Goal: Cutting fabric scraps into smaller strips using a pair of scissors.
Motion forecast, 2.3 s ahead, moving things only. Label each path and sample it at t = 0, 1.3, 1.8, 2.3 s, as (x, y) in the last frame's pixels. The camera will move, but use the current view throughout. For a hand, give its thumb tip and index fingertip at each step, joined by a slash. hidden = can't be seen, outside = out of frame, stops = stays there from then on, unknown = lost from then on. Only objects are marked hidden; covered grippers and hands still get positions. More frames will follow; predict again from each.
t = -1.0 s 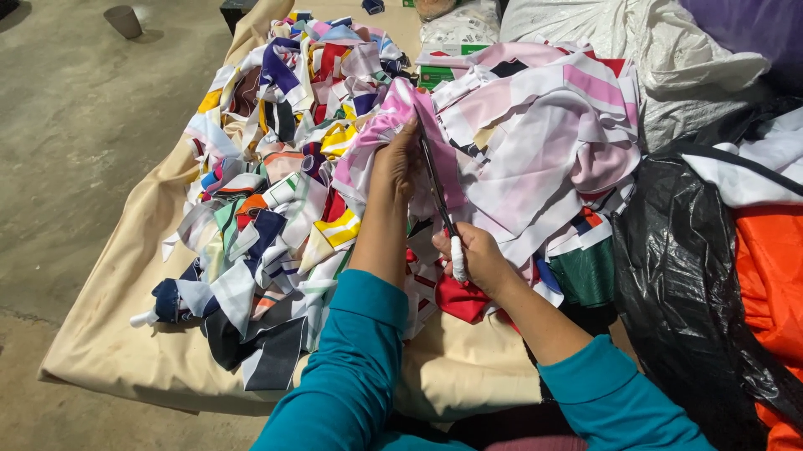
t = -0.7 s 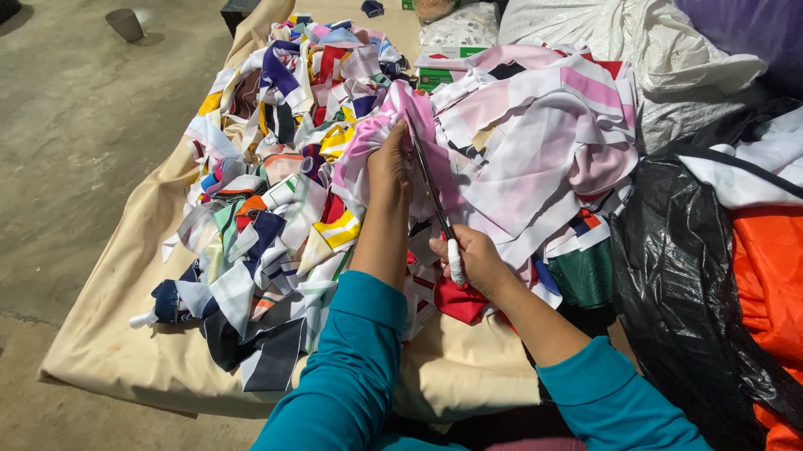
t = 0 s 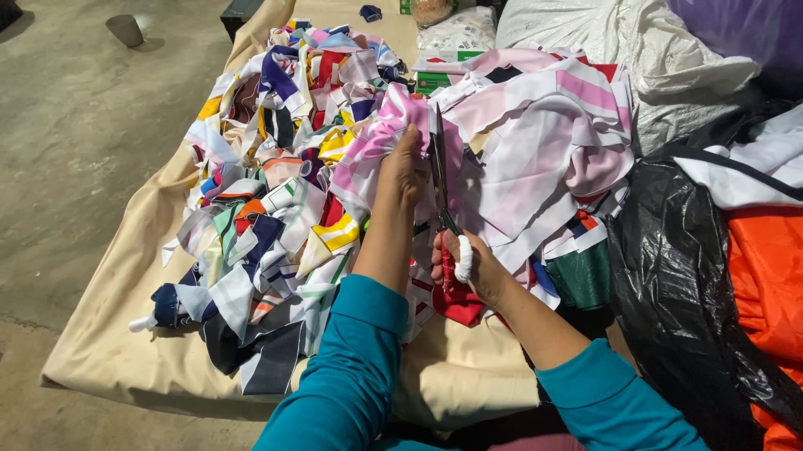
left hand: (413, 122)/(418, 132) (432, 132)/(435, 142) stops

